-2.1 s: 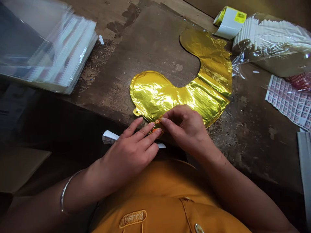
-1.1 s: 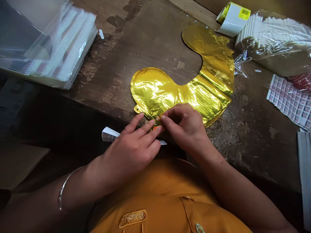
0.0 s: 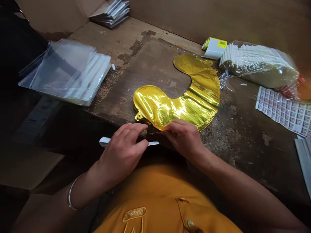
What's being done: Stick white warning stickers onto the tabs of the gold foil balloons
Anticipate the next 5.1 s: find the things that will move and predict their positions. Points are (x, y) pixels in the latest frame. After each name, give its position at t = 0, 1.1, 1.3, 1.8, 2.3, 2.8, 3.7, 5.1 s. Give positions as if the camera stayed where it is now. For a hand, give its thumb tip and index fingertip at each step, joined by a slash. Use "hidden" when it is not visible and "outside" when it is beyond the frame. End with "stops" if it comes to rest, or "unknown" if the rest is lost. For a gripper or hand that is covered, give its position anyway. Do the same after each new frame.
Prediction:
white warning sticker sheet: (105, 142) (118, 130) (119, 128) (119, 128) (155, 161) (146, 172) (142, 176) (154, 147)
gold foil balloon: (173, 110) (171, 108) (189, 76) (203, 70) (200, 73) stops
left hand: (143, 143)/(145, 144) (154, 142)/(151, 144) (153, 140)/(151, 144) (154, 140)/(152, 143) (159, 152)/(157, 151) (158, 156)/(158, 158) (159, 153)/(154, 157) (145, 146)/(147, 147)
right hand: (163, 130)/(165, 134) (173, 120)/(169, 122) (209, 74)/(207, 76) (195, 92)/(199, 91) (167, 148)/(167, 151) (166, 150)/(163, 143) (167, 157)/(161, 156) (160, 122)/(160, 125)

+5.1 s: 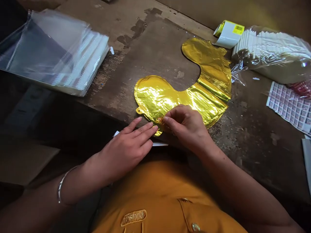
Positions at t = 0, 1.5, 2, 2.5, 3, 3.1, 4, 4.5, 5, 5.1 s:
white warning sticker sheet: (158, 144) (118, 134) (157, 145) (166, 145) (165, 146) (167, 145) (166, 146) (164, 160) (156, 171) (155, 172)
gold foil balloon: (180, 102) (179, 103) (179, 105) (180, 101) (177, 104) (177, 102) (216, 58) (212, 62) stops
left hand: (148, 144)/(150, 145) (152, 143)/(154, 141) (148, 144)/(150, 143) (152, 142)/(152, 144) (157, 140)/(154, 142) (156, 140)/(154, 142) (157, 140)/(155, 143) (159, 155)/(156, 152) (164, 158)/(161, 160) (165, 157)/(160, 162)
right hand: (165, 117)/(166, 121) (157, 118)/(165, 118) (163, 134)/(155, 125) (164, 116)/(170, 123) (172, 125)/(169, 108) (178, 116)/(171, 114) (209, 86)/(213, 82) (176, 151)/(173, 154) (173, 152)/(170, 142) (169, 153)/(167, 145)

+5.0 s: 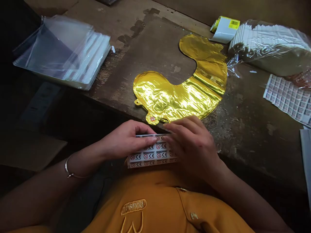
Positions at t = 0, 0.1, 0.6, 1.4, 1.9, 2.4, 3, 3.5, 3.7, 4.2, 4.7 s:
white warning sticker sheet: (152, 152) (151, 153) (150, 153) (148, 155) (147, 154) (148, 151) (147, 152) (146, 153) (154, 145) (147, 146) (156, 131)
left hand: (159, 141)/(157, 145) (160, 140)/(156, 146) (159, 139)/(155, 145) (158, 144)/(155, 144) (159, 144)/(154, 144) (155, 141)/(152, 142) (156, 140)/(152, 141) (155, 139)/(153, 141) (146, 135)/(149, 136) (143, 131)/(147, 134) (146, 128)/(148, 131)
right hand: (167, 136)/(165, 127) (164, 136)/(162, 131) (163, 138)/(163, 129) (162, 138)/(161, 134) (164, 139)/(161, 138) (165, 133)/(163, 131) (165, 138)/(156, 135) (165, 139)/(158, 140) (181, 112)/(180, 114) (163, 108)/(163, 111) (159, 109)/(159, 113)

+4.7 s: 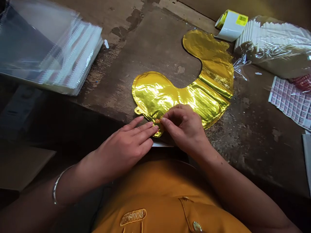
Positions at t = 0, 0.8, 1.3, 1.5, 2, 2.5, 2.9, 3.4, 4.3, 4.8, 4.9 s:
white warning sticker sheet: (160, 144) (161, 144) (160, 144) (157, 146) (160, 144) (158, 142) (161, 145) (165, 147) (167, 147) (176, 157) (167, 163)
gold foil balloon: (179, 100) (179, 100) (180, 101) (180, 102) (180, 101) (181, 97) (182, 97) (175, 96) (216, 59) (215, 56) (215, 56)
left hand: (149, 142)/(150, 143) (149, 142)/(152, 142) (148, 140)/(152, 140) (146, 141)/(149, 144) (145, 138)/(147, 141) (142, 136)/(144, 139) (145, 138)/(145, 141) (154, 138)/(154, 141) (152, 138)/(154, 144) (162, 150)/(163, 151) (166, 151)/(163, 150)
right hand: (164, 118)/(163, 123) (162, 119)/(163, 123) (175, 123)/(166, 117) (166, 134)/(158, 127) (162, 125)/(159, 127) (161, 117)/(158, 120) (161, 106)/(172, 118) (179, 87)/(179, 98) (238, 47)/(234, 46) (198, 144)/(189, 131) (188, 156)/(184, 152)

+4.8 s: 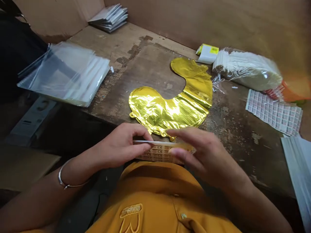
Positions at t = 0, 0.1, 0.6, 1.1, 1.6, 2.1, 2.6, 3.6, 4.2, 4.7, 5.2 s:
white warning sticker sheet: (160, 151) (154, 155) (150, 156) (147, 158) (147, 154) (146, 153) (146, 154) (145, 145) stops
left hand: (150, 146)/(151, 147) (153, 146)/(151, 146) (155, 141)/(152, 144) (149, 138)/(149, 148) (148, 136)/(150, 144) (148, 136)/(148, 147) (148, 135)/(148, 146) (144, 143)/(148, 141) stops
right hand: (173, 138)/(169, 131) (169, 149)/(167, 148) (161, 143)/(159, 137) (158, 145)/(152, 140) (157, 143)/(152, 136) (157, 148)/(148, 144) (158, 144)/(152, 142) (154, 121)/(155, 124) (151, 122)/(152, 124) (151, 122)/(151, 125) (156, 118)/(160, 113)

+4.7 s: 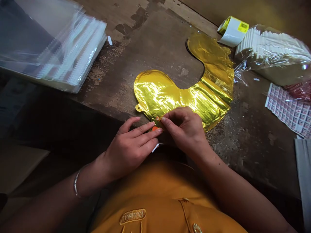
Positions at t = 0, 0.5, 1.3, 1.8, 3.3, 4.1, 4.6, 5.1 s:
white warning sticker sheet: (155, 148) (156, 147) (163, 148) (162, 151) (194, 190) (238, 172) (242, 199) (212, 185)
gold foil balloon: (181, 100) (180, 99) (178, 100) (179, 102) (214, 64) stops
left hand: (155, 143)/(159, 144) (155, 143)/(159, 143) (151, 142)/(155, 142) (159, 144)/(158, 145) (186, 177)/(182, 163) (239, 158)/(217, 154) (268, 192)/(233, 183) (202, 159)/(191, 161)
right hand: (163, 118)/(162, 121) (168, 113)/(174, 106) (167, 120)/(178, 129) (174, 125)/(172, 110) (234, 156)/(224, 148) (290, 173)/(263, 156) (262, 182)/(248, 171) (242, 160)/(237, 147)

